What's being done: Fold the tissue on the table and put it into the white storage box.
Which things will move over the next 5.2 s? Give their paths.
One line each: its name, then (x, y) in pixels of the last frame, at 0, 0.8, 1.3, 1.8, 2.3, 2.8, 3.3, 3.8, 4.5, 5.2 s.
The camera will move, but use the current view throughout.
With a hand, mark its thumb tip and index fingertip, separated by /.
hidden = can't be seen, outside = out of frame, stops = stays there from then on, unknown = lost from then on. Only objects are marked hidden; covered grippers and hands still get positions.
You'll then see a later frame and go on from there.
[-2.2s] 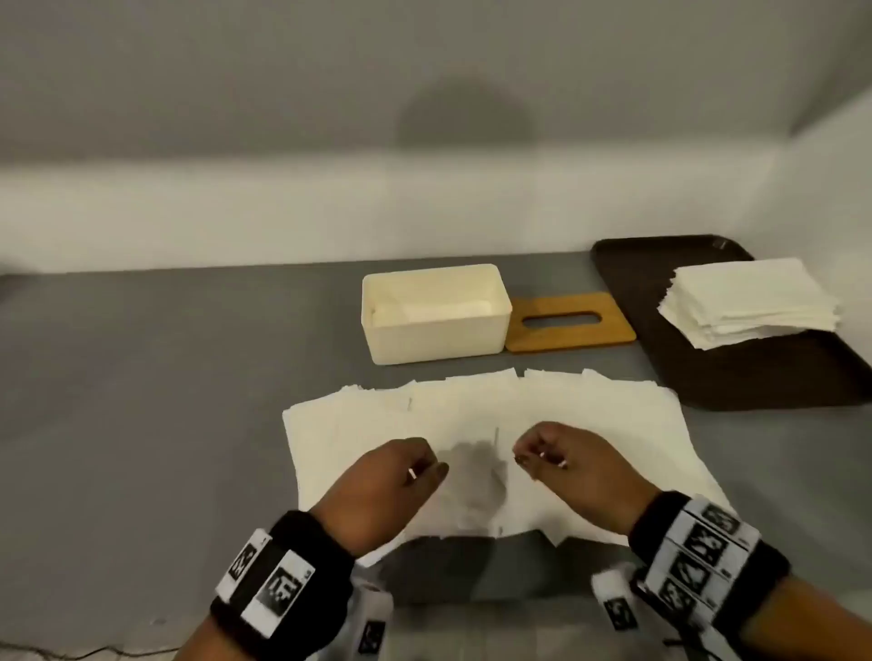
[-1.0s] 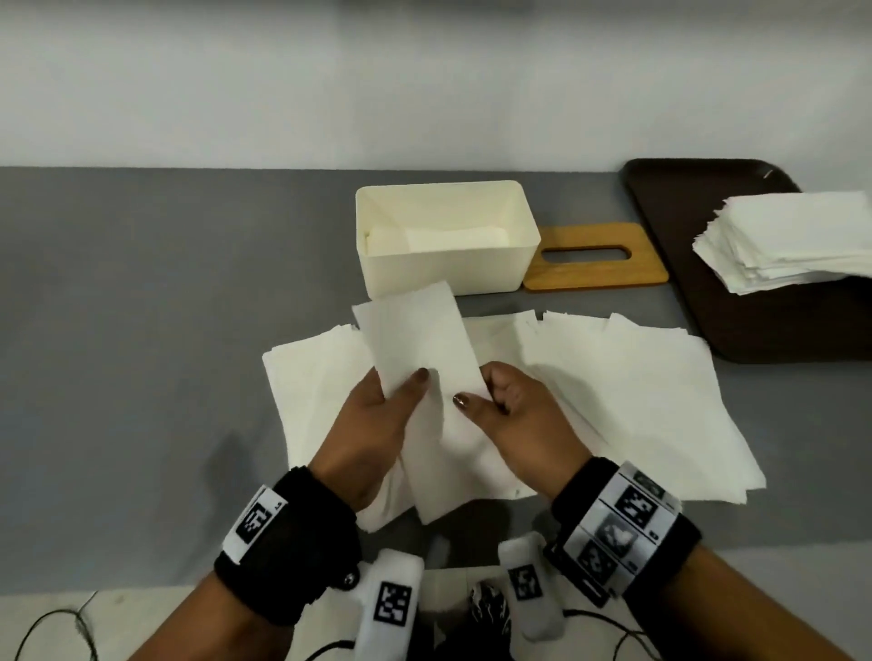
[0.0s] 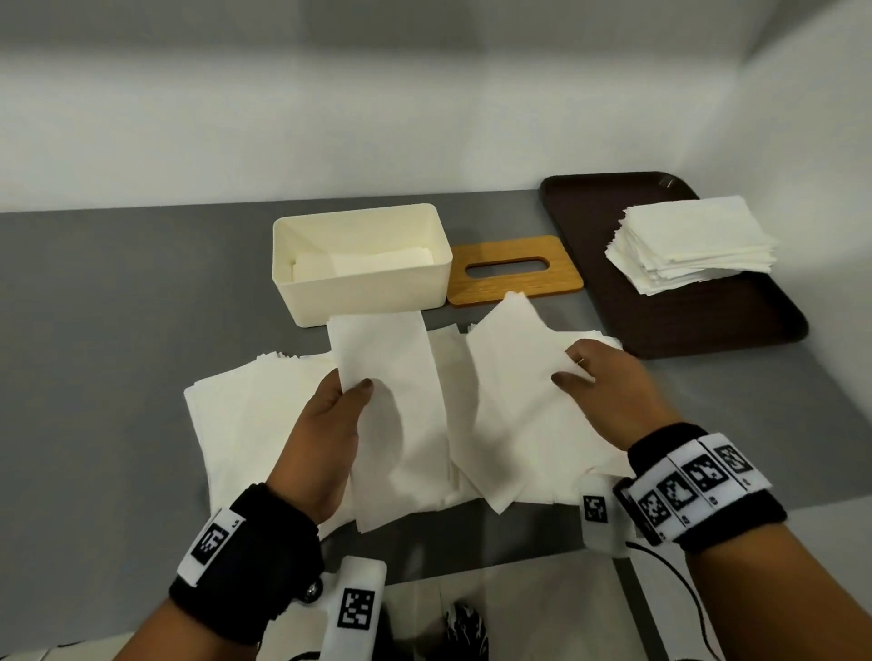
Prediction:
folded white tissues: (391, 416) (430, 402) (352, 401) (352, 405) (386, 378) (388, 400) (376, 366) (387, 276) (360, 249) (371, 262)
left hand: (367, 379)/(390, 362) (365, 354)/(404, 348) (327, 369)/(348, 351) (322, 372)/(346, 356) (307, 339)/(350, 333) (355, 359)/(379, 340) (320, 313)/(335, 291) (306, 287)/(304, 287) (278, 267)/(274, 268) (241, 353)/(238, 361)
right hand: (555, 372)/(561, 370) (455, 384)/(450, 382) (499, 392)/(512, 380) (480, 391)/(491, 387) (421, 361)/(421, 362) (416, 342)/(403, 342) (411, 419)/(405, 398) (463, 280)/(455, 268) (404, 236)/(405, 229) (347, 350)/(357, 353)

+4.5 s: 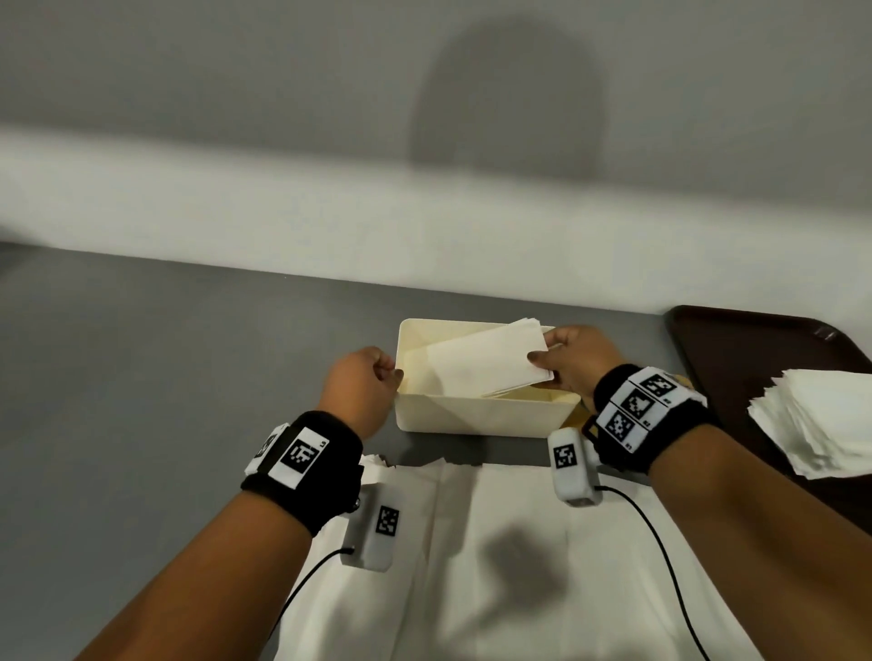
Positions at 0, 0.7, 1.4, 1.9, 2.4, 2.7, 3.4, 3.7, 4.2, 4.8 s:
folded white tissues: (477, 361) (484, 380) stops
folded white tissues: hidden (385, 575) (361, 579) (263, 523) (220, 537) (214, 522) (349, 553) (360, 553) (323, 523) (345, 536)
left hand: (398, 371)/(393, 370) (348, 462)/(344, 470) (357, 539)/(325, 498) (262, 502)/(274, 493) (209, 507)/(232, 498) (198, 494)/(235, 494) (299, 476)/(351, 497) (344, 494)/(372, 489) (312, 470)/(338, 456) (333, 478)/(358, 461)
right hand: (529, 361)/(532, 355) (458, 489)/(467, 493) (398, 518)/(405, 525) (406, 499)/(402, 505) (380, 545)/(406, 555) (395, 512)/(395, 481) (389, 510)/(384, 489) (411, 500)/(418, 504) (505, 559)/(529, 542) (498, 564)/(550, 567)

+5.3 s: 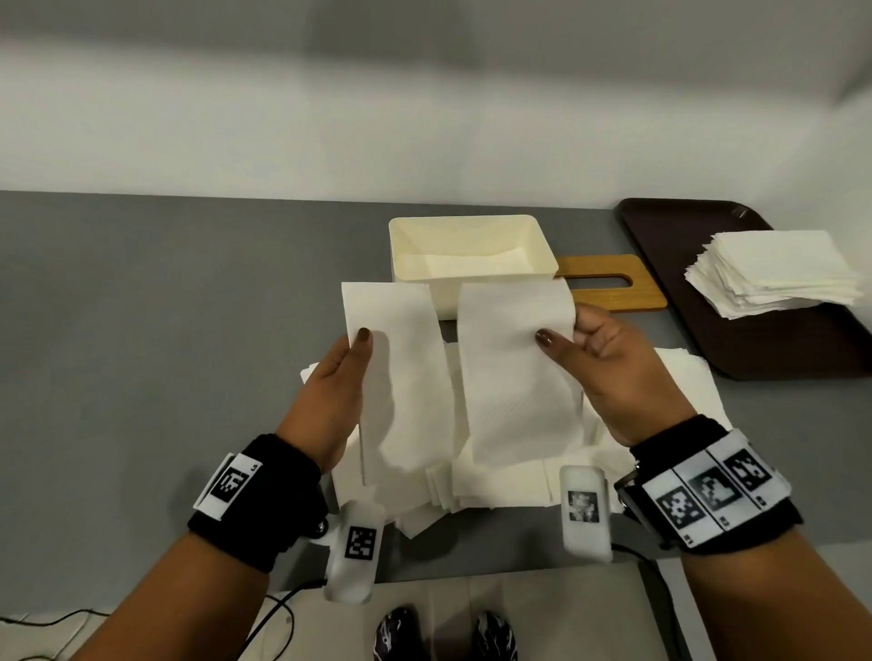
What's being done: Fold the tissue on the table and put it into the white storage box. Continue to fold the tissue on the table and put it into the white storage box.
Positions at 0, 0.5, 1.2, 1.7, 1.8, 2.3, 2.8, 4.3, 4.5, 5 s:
folded white tissues: (401, 377) (441, 388) (380, 389) (381, 392) (382, 391) (445, 369) (450, 375) (480, 239) (472, 246) (473, 265)
left hand: (365, 328)/(389, 320) (383, 323)/(421, 328) (352, 342)/(377, 338) (354, 340)/(377, 338) (351, 339)/(378, 337) (370, 311)/(405, 313) (425, 329)/(437, 313) (401, 269)/(395, 268) (402, 268)/(395, 268) (451, 265)/(446, 265)
right hand: (540, 336)/(525, 313) (459, 355)/(451, 339) (495, 405)/(529, 397) (498, 393)/(518, 408) (507, 371)/(504, 381) (463, 347)/(454, 330) (490, 328)/(474, 320) (529, 235)/(528, 226) (511, 245)/(510, 237) (577, 242)/(581, 245)

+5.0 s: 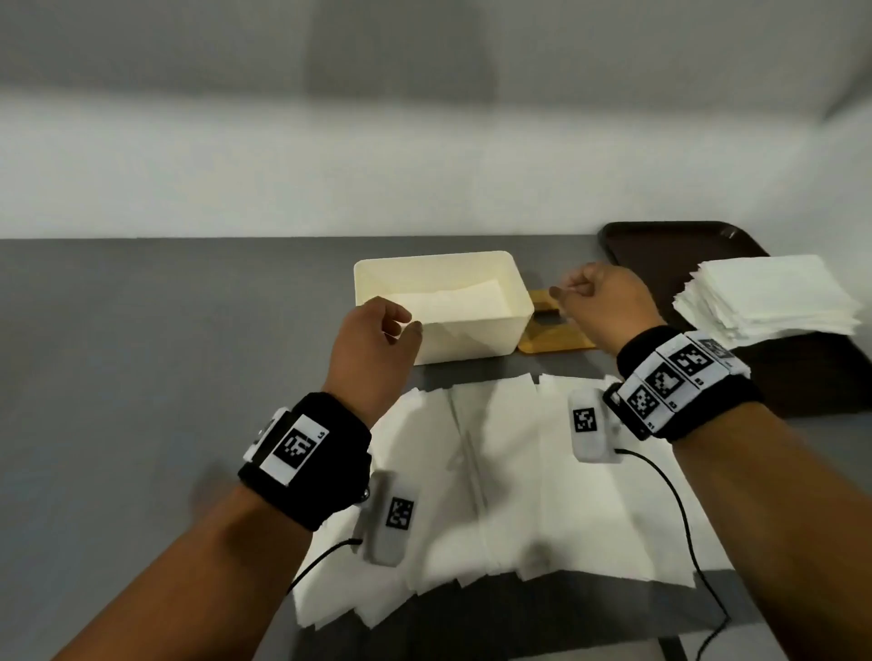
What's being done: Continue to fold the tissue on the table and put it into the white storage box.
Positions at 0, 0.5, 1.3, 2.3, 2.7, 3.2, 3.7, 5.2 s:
folded white tissues: hidden (610, 479) (640, 472) (592, 476) (591, 473) (596, 466) (613, 479) (619, 504)
left hand: (413, 318)/(408, 318) (555, 434)/(540, 434) (626, 444)/(613, 451) (570, 453)/(569, 444) (572, 449)/(564, 437) (566, 447)/(574, 441) (566, 428)/(573, 426) (588, 451)/(592, 474)
right hand: (551, 286)/(555, 288) (668, 458)/(679, 459) (679, 454)/(691, 464) (707, 445)/(711, 437) (717, 438)/(730, 443) (735, 443)/(727, 433) (627, 461)/(617, 455) (643, 441)/(676, 471)

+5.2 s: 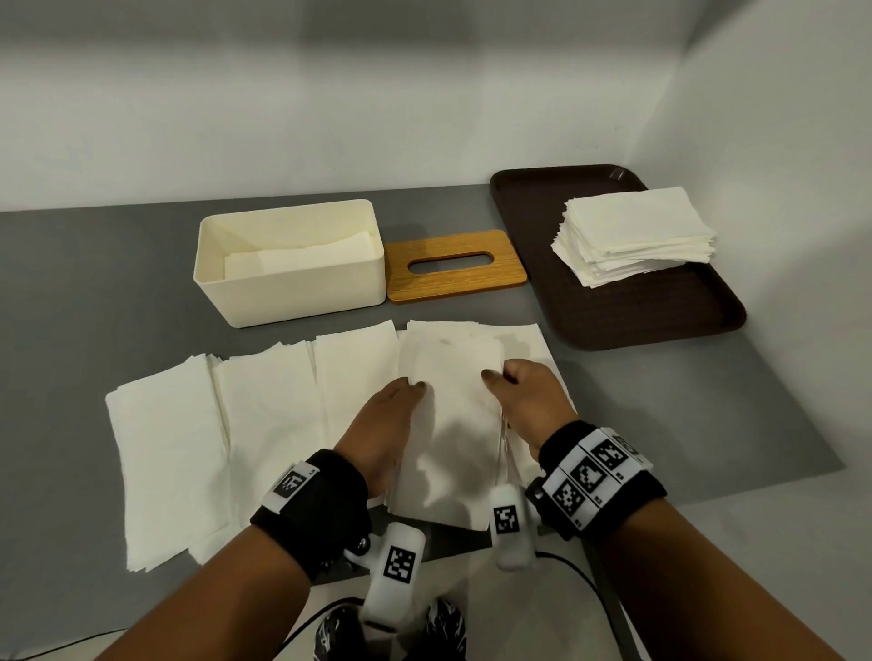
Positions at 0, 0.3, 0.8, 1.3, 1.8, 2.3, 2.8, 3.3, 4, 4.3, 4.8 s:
folded white tissues: (450, 429) (450, 423) (451, 413) (456, 406) (444, 390) (435, 399) (427, 404) (446, 393) (385, 397) (344, 392) (323, 398)
left hand: (422, 383)/(432, 405) (411, 358)/(419, 350) (408, 353)/(430, 351) (408, 347)/(443, 353) (408, 337)/(427, 336) (420, 362)/(420, 348) (410, 366)/(412, 355) (400, 354)/(424, 356) (358, 359)/(376, 354) (311, 353)/(331, 346) (285, 350)/(309, 337)
right hand: (484, 371)/(504, 394) (484, 359)/(470, 370) (499, 347)/(503, 348) (490, 329)/(492, 331) (495, 342)/(478, 362) (537, 367)/(551, 385) (547, 386)/(566, 387) (483, 373)/(498, 381) (464, 370)/(481, 379) (433, 397)/(479, 400) (457, 354)/(457, 353)

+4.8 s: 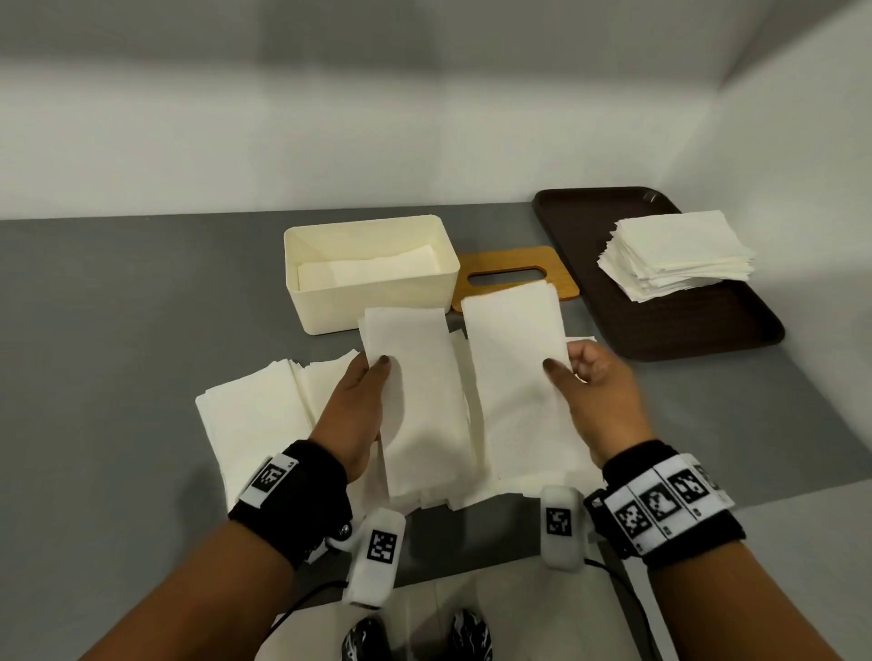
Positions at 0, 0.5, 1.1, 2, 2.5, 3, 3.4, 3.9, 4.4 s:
folded white tissues: (418, 402) (448, 384) (412, 349) (372, 245) (378, 267) stops
folded white tissues: hidden hidden hidden (441, 414) (441, 414) (441, 414) (441, 407) (443, 394) (460, 404)
left hand: (385, 356)/(402, 344) (413, 339)/(426, 330) (392, 309)/(394, 296) (288, 284)/(290, 289) (272, 278)/(273, 296) (372, 365)/(368, 375) (383, 381)/(377, 392) (424, 353)/(436, 349) (459, 365)/(456, 351)
right hand: (544, 362)/(546, 361) (473, 349)/(475, 345) (440, 394)/(437, 382) (419, 235)/(417, 226) (431, 219)/(447, 219) (453, 385)/(477, 384) (448, 381)/(468, 383) (477, 355)/(468, 358) (504, 372)/(504, 364)

